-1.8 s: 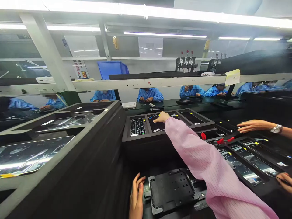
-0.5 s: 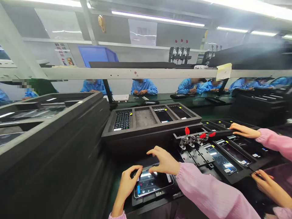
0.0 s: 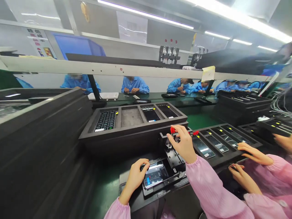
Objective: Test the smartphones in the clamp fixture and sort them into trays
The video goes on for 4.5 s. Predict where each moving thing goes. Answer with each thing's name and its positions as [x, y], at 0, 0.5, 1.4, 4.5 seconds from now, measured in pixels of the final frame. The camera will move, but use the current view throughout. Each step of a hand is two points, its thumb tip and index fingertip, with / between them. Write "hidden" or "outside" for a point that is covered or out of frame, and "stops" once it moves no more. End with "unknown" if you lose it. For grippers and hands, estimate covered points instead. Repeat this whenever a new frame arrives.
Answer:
smartphone with yellow tag: [156, 174] [155, 175] [157, 173] [173, 153]
red-handled toggle clamp: [172, 135] [173, 144] [170, 144] [170, 144]
left hand: [149, 163]/[150, 165] [147, 168]/[148, 174] [146, 175]/[147, 157] [163, 117]/[168, 109]
right hand: [170, 134]/[170, 127] [182, 153]/[183, 142] [183, 167]/[182, 156] unknown

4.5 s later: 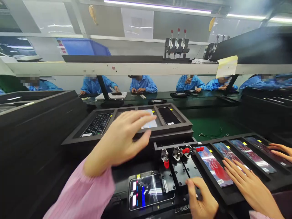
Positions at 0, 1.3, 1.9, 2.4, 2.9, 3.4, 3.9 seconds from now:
smartphone with yellow tag: [150, 191] [149, 191] [157, 190] stops
black sliding phone holder: [152, 197] [152, 197] [161, 197] [161, 196] [162, 195] stops
red-handled toggle clamp: [165, 158] [166, 158] [166, 150] stops
left hand: [148, 129]/[157, 117] outside/[136, 182] [144, 218]/[146, 181] [145, 215]/[148, 179] [144, 213]/[147, 177] [148, 214]/[145, 175] [149, 208]/[146, 175]

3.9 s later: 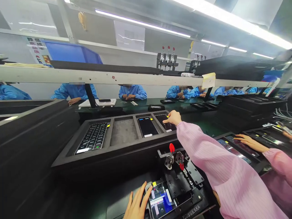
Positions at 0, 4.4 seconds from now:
smartphone with yellow tag: [161, 199] [172, 196]
black sliding phone holder: [168, 203] [177, 199]
left hand: outside/[150, 187] [163, 201]/[161, 182]
right hand: [162, 122]/[169, 116] [176, 104]/[167, 107]

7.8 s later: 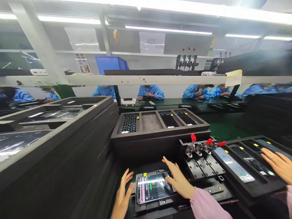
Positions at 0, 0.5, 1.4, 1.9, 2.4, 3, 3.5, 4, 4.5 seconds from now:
smartphone with yellow tag: [156, 187] [151, 156] [150, 121] stops
smartphone with yellow tag: [169, 120] [169, 120] [169, 120] [173, 109] [154, 185] [157, 187] [175, 182] stops
black sliding phone holder: [157, 193] [157, 193] [157, 193] [157, 193] [157, 193] [157, 193] [182, 187] [186, 185] [193, 175]
red-handled toggle clamp: [192, 145] [192, 145] [192, 145] [192, 145] [192, 145] [192, 145] [192, 143] [195, 152] [191, 152]
left hand: [131, 181]/[129, 168] [130, 181]/[129, 171] [132, 182]/[130, 171] [131, 182]/[129, 170] [127, 179]/[132, 171] [144, 172]/[147, 174] [167, 171]/[169, 176] [165, 171]/[166, 176] [162, 177]/[163, 163]
right hand: [167, 182]/[161, 160] [148, 170]/[149, 137] [165, 113]/[168, 111] [171, 107]/[171, 104] [153, 184]/[149, 176] [158, 175]/[157, 161] [194, 138]/[193, 132] [203, 157]/[203, 149] [210, 174]/[208, 167]

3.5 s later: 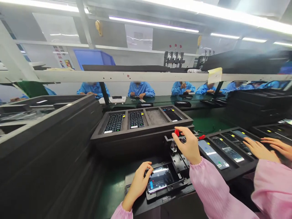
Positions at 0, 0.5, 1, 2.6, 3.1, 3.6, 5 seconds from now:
black sliding phone holder: [163, 182] [164, 180] [169, 170] stops
red-handled toggle clamp: [176, 139] [177, 147] [174, 147] [174, 147] [174, 147] hidden [175, 148]
left hand: [152, 168]/[154, 173] [150, 168]/[151, 173] [148, 174]/[149, 161] unknown
right hand: [175, 134]/[175, 129] [184, 152]/[183, 144] [191, 167]/[189, 160] [191, 167]/[189, 166] [189, 161]/[188, 161] unknown

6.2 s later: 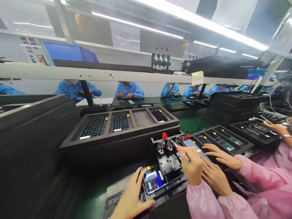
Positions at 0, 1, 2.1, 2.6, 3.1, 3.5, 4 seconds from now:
smartphone with yellow tag: [154, 179] [153, 180] [153, 180] [153, 180] [154, 180] [165, 176] [164, 176]
black sliding phone holder: [160, 184] [158, 184] [158, 184] [158, 184] [159, 184] [170, 180] [169, 180]
red-handled toggle clamp: [182, 139] [182, 139] [182, 139] [182, 139] [182, 139] [180, 140] [178, 145]
left hand: [149, 200]/[146, 170] [147, 204]/[145, 171] [149, 202]/[145, 171] [149, 202]/[146, 171] [150, 200]/[147, 170] [161, 194]/[156, 166] [159, 193]/[157, 169]
right hand: [203, 173]/[194, 166] [206, 172]/[195, 164] [207, 174]/[197, 167] [207, 169]/[196, 164] [184, 147]/[180, 144] [187, 139]/[182, 136] [194, 136]/[189, 140]

